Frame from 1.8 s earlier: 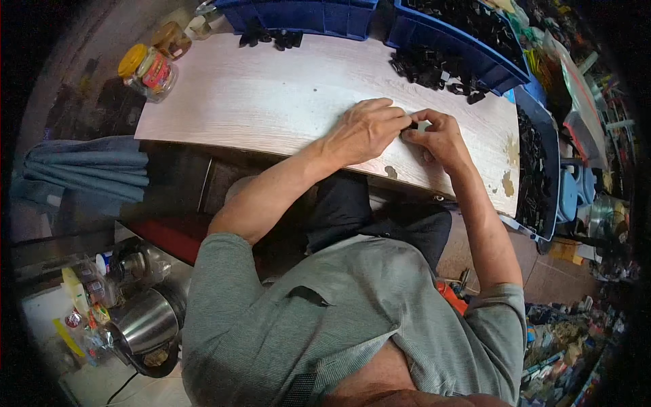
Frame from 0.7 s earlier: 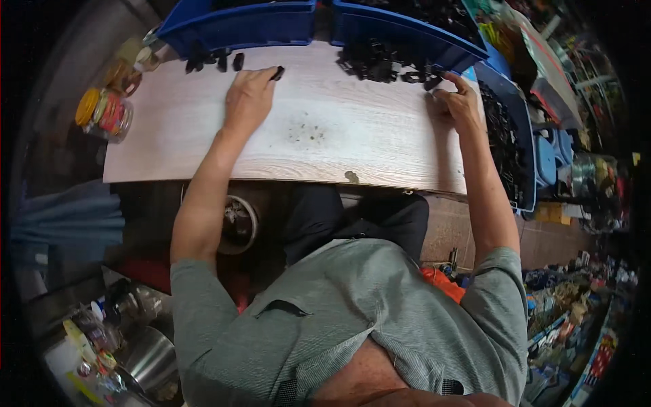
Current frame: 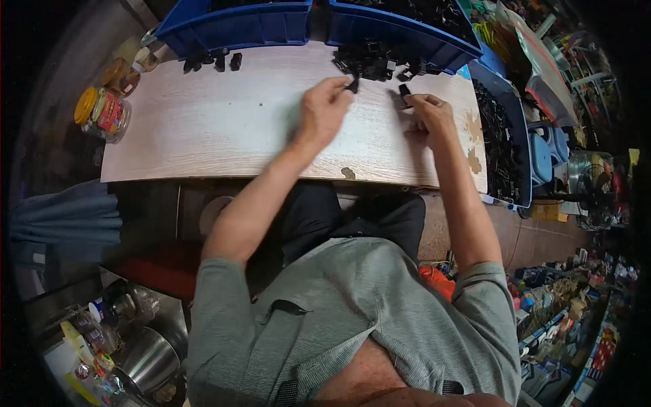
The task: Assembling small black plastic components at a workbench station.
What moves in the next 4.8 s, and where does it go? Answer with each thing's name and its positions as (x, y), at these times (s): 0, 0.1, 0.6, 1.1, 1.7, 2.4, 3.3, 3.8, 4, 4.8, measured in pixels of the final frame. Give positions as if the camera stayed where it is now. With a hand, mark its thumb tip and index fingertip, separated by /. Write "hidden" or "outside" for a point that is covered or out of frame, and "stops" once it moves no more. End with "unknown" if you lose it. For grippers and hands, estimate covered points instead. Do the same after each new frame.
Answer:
black plastic lever piece: (353, 84) (377, 88) (358, 85) (355, 100) (364, 111) hidden hidden hidden hidden hidden
black plastic buckle frame: (405, 95) (388, 97) (362, 108) (363, 106) (372, 114) (382, 114) hidden hidden hidden hidden
black plastic lever piece: (236, 62) (236, 62) (236, 62) (236, 62) (236, 62) (236, 62) (270, 62) (254, 85) (259, 86) (286, 93)
black plastic buckle frame: hidden hidden hidden hidden hidden hidden (433, 70) (432, 70) (437, 72) (416, 101)
left hand: (347, 92)/(343, 78) (372, 94)/(369, 82) (353, 90)/(351, 78) (354, 102)/(353, 89) (357, 111)/(366, 101) (359, 121)/(374, 110) (270, 63)/(273, 54) (243, 67)/(244, 64) (246, 80)/(253, 67) (283, 99)/(281, 89)
right hand: (406, 94)/(409, 101) (391, 96)/(394, 103) (377, 108)/(378, 117) (362, 116)/(368, 102) (368, 121)/(375, 110) (367, 123)/(372, 114) (455, 88)/(462, 83) (430, 73)/(440, 66) (438, 77)/(444, 79) (425, 99)/(431, 111)

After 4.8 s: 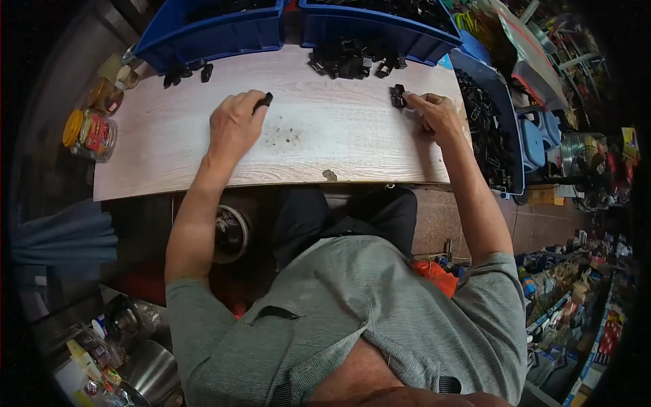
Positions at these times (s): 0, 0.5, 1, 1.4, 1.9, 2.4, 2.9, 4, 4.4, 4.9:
black plastic lever piece: (265, 100) (337, 101) (370, 92) hidden hidden hidden hidden hidden hidden hidden
black plastic buckle frame: (398, 97) (380, 95) (375, 99) (389, 100) (385, 103) (419, 89) hidden hidden hidden hidden
black plastic lever piece: (206, 72) (206, 72) (206, 72) (206, 72) (206, 72) (225, 76) (243, 81) (342, 87) (336, 86) (332, 88)
left hand: (263, 105)/(260, 96) (334, 107)/(332, 94) (364, 95)/(364, 82) (374, 98)/(381, 94) (365, 111)/(377, 99) (211, 71)/(212, 61) (239, 74)/(236, 71) (347, 91)/(348, 81) (344, 89)/(345, 73) (340, 92)/(343, 78)
right hand: (406, 94)/(414, 105) (383, 99)/(389, 108) (375, 103)/(377, 84) (373, 108)/(376, 98) (371, 110)/(374, 101) (421, 92)/(425, 93) (413, 68)/(418, 71) (353, 98)/(355, 104) (348, 100)/(355, 106) (345, 101)/(353, 107)

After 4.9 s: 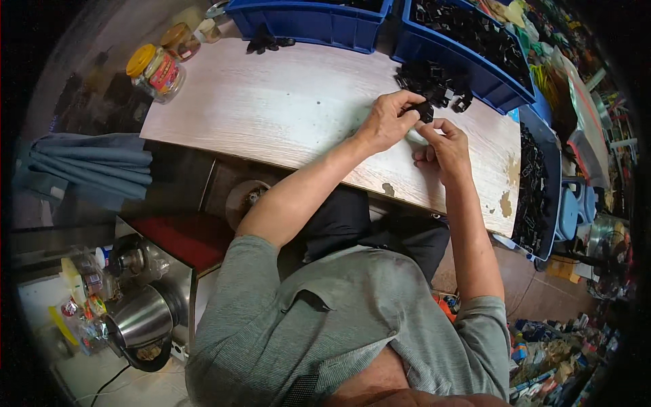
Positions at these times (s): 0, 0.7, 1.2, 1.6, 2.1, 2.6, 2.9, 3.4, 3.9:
black plastic lever piece: (416, 108) (411, 114) (411, 124) hidden hidden hidden hidden hidden hidden
black plastic buckle frame: (426, 113) (417, 117) (416, 125) (407, 126) (405, 125) (406, 122) (439, 124) hidden hidden
black plastic lever piece: hidden hidden hidden hidden hidden hidden (324, 63) (344, 70) (344, 70)
left hand: (416, 113)/(421, 100) (406, 115)/(415, 106) (402, 124)/(415, 116) (392, 127)/(406, 118) (343, 74)/(337, 56) (271, 44)/(265, 34) (304, 71)/(305, 58) (358, 103)/(363, 95) (366, 107)/(372, 96)
right hand: (419, 122)/(423, 130) (412, 127)/(420, 132) (405, 133)/(411, 121) (401, 134)/(408, 123) (405, 133)/(411, 126) (407, 129)/(416, 125) (446, 131)/(450, 131) (478, 112)/(483, 122) (461, 107)/(467, 110)

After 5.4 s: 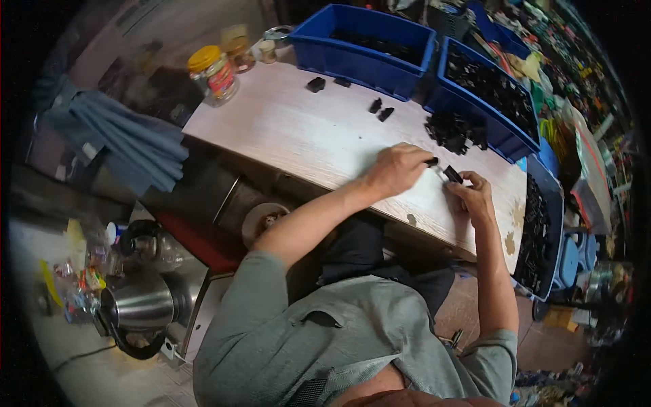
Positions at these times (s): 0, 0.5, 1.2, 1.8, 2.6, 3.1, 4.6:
black plastic lever piece: (431, 162) (446, 179) hidden hidden hidden hidden hidden
black plastic buckle frame: (453, 176) (450, 182) (450, 183) (505, 172) hidden hidden hidden
black plastic lever piece: (386, 114) (386, 114) (386, 114) (387, 112) (396, 117) (396, 118) (454, 171)
black plastic buckle frame: hidden hidden hidden hidden (485, 150) (471, 162) (458, 173)
left hand: (426, 164)/(431, 156) (443, 175)/(450, 172) (432, 182)/(446, 178) (383, 117)/(382, 108) (392, 122)/(393, 112) (390, 121)/(391, 114) (450, 166)/(460, 164)
right hand: (453, 182)/(457, 178) (444, 187)/(447, 181) (441, 188)/(446, 181) (505, 178)/(506, 180) (481, 146)/(488, 145) (470, 164)/(475, 177) (455, 177)/(458, 171)

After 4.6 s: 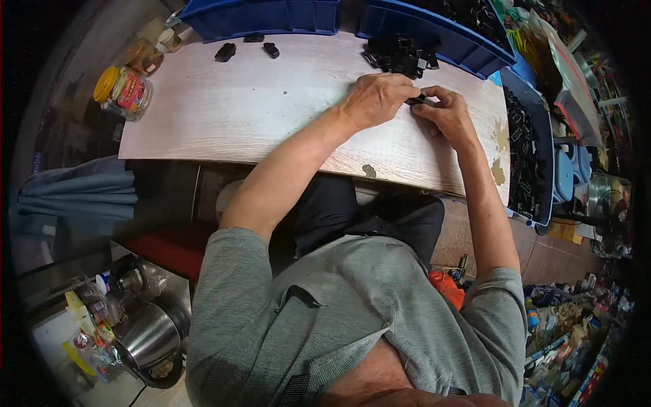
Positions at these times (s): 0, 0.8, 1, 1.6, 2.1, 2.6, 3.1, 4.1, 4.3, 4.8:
black plastic buckle frame: (418, 100) (436, 95) (492, 93) hidden hidden hidden hidden hidden hidden hidden
black plastic lever piece: (271, 50) (268, 46) (291, 46) (325, 62) (350, 72) (375, 91) (424, 87) hidden hidden hidden
black plastic buckle frame: hidden hidden hidden (428, 64) (433, 79) (420, 95) (419, 98) (421, 107) (440, 105) hidden
black plastic lever piece: (253, 39) (253, 39) (253, 39) (253, 39) (253, 39) (253, 39) (253, 39) (253, 39) (253, 39) (304, 46)
left hand: (406, 95)/(417, 89) (273, 43)/(262, 41) (288, 48)/(284, 44) (323, 69)/(316, 59) (333, 83)/(338, 71) (361, 96)/(359, 81) (405, 89)/(410, 77) (402, 99)/(411, 93) (294, 43)/(298, 29) (292, 47)/(298, 39)
right hand: (416, 106)/(418, 97) (442, 104)/(446, 104) (491, 98)/(492, 101) (434, 63)/(438, 71) (434, 85)/(443, 97) (428, 108)/(432, 85) (417, 107)/(420, 95) (420, 113)/(423, 106) (442, 112)/(444, 110) (492, 100)/(499, 95)

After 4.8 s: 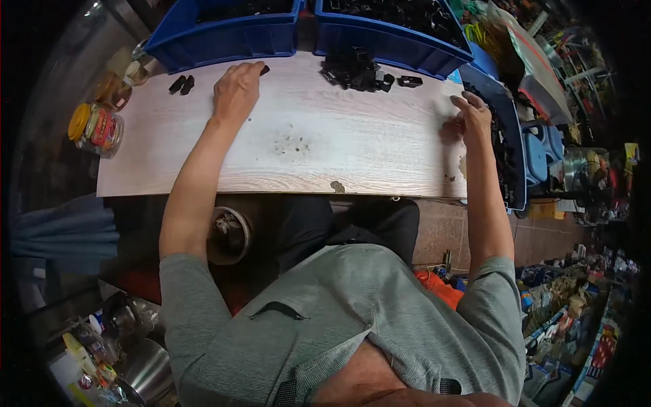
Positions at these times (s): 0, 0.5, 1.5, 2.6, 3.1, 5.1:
black plastic lever piece: (263, 70) (267, 70) (255, 76) (376, 123) hidden hidden
black plastic buckle frame: (410, 81) (407, 81) (385, 115) (376, 125) (383, 123) (440, 90)
black plastic lever piece: (187, 85) (187, 85) (187, 85) (187, 85) (187, 85) (245, 93)
left hand: (252, 72)/(257, 63) (263, 74)/(260, 66) (249, 78)/(247, 78) (363, 123)/(376, 116) (367, 130)/(375, 125) (244, 96)/(245, 86)
right hand: (452, 97)/(459, 91) (407, 87)/(412, 78) (387, 119)/(393, 115) (369, 129)/(373, 122) (373, 132)/(375, 124) (441, 95)/(444, 95)

